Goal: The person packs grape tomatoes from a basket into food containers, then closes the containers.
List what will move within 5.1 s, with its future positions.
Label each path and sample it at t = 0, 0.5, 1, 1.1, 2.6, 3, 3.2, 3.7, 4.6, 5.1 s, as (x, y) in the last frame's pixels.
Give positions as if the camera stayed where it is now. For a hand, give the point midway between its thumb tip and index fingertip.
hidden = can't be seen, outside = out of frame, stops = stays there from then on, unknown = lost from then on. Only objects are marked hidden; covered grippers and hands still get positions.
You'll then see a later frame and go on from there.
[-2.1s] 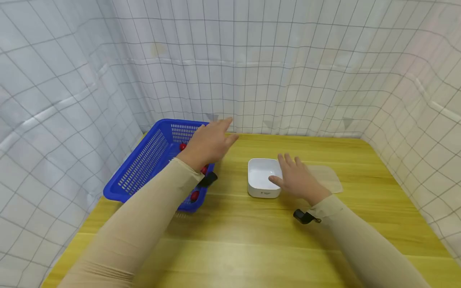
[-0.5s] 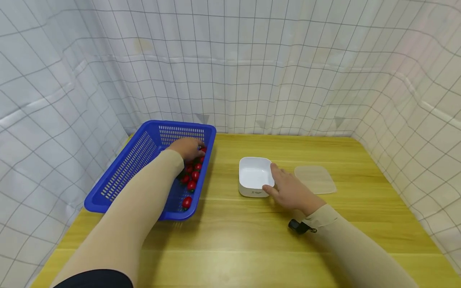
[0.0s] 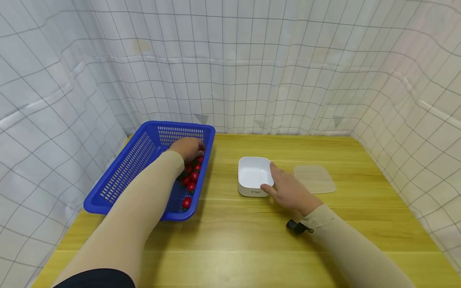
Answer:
red grape tomato: (202, 149) (201, 146) (198, 132) (198, 130) (242, 149) (247, 156) (248, 156) (250, 157) (262, 175) (262, 175)
left hand: (197, 152) (196, 145) (194, 135) (194, 134) (236, 151) (241, 158) (242, 159) (244, 160) (239, 149) (187, 129)

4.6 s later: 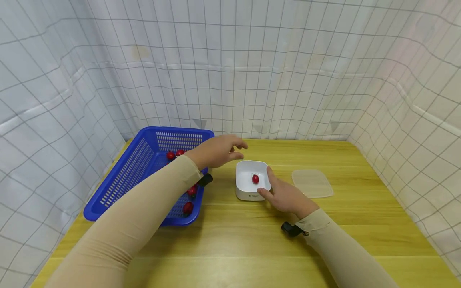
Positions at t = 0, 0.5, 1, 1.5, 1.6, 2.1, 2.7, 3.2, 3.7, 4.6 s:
red grape tomato: (171, 156) (171, 156) (171, 156) (170, 155) (170, 156) (171, 157) (171, 159) (171, 159) (170, 158) (185, 136)
left hand: (237, 153) (186, 133) (164, 149) (165, 158) (165, 158) (167, 162) (166, 162) (165, 163) (164, 160) (181, 139)

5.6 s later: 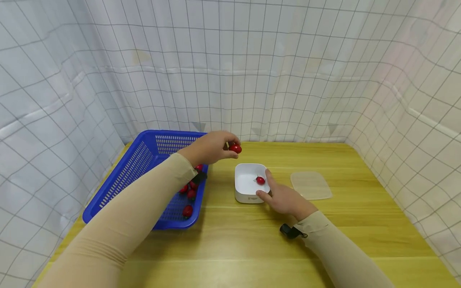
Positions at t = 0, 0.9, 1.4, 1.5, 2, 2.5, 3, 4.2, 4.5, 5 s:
red grape tomato: (236, 149) (247, 155) (249, 157) (250, 157) (245, 192) stops
left hand: (233, 152) (243, 160) (245, 161) (245, 161) (246, 160) (227, 145) (183, 145) (173, 160) stops

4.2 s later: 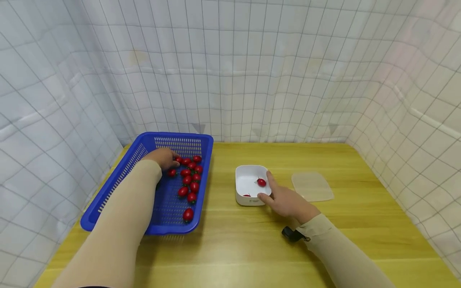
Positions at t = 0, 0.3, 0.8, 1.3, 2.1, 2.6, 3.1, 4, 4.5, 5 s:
red grape tomato: (179, 160) (179, 160) (178, 160) (178, 161) (178, 161) (178, 160) (172, 140) (214, 145) (229, 155) (239, 163)
left hand: (173, 162) (173, 161) (173, 162) (172, 163) (172, 162) (171, 161) (167, 143) (208, 146) (224, 157) (233, 165)

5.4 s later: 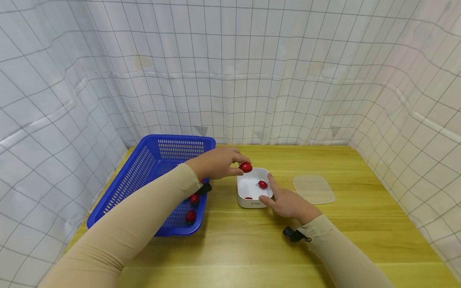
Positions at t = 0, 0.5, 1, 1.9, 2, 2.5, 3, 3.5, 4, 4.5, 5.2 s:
red grape tomato: (246, 167) (247, 168) (248, 168) (249, 180) stops
left hand: (240, 170) (241, 170) (242, 170) (242, 162) (236, 157) (191, 149) (182, 163) stops

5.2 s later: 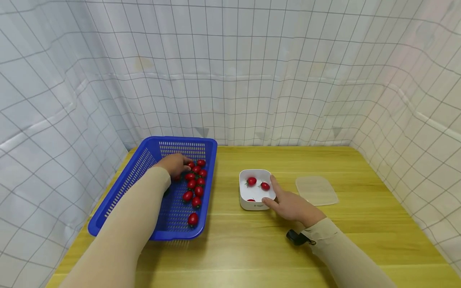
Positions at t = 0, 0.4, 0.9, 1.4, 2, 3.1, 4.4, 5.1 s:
red grape tomato: (190, 166) (190, 165) (190, 165) (186, 161) (185, 145) (244, 164) (253, 169) (259, 185)
left hand: (185, 166) (185, 167) (185, 166) (180, 163) (181, 149) (238, 168) (248, 172) (249, 171)

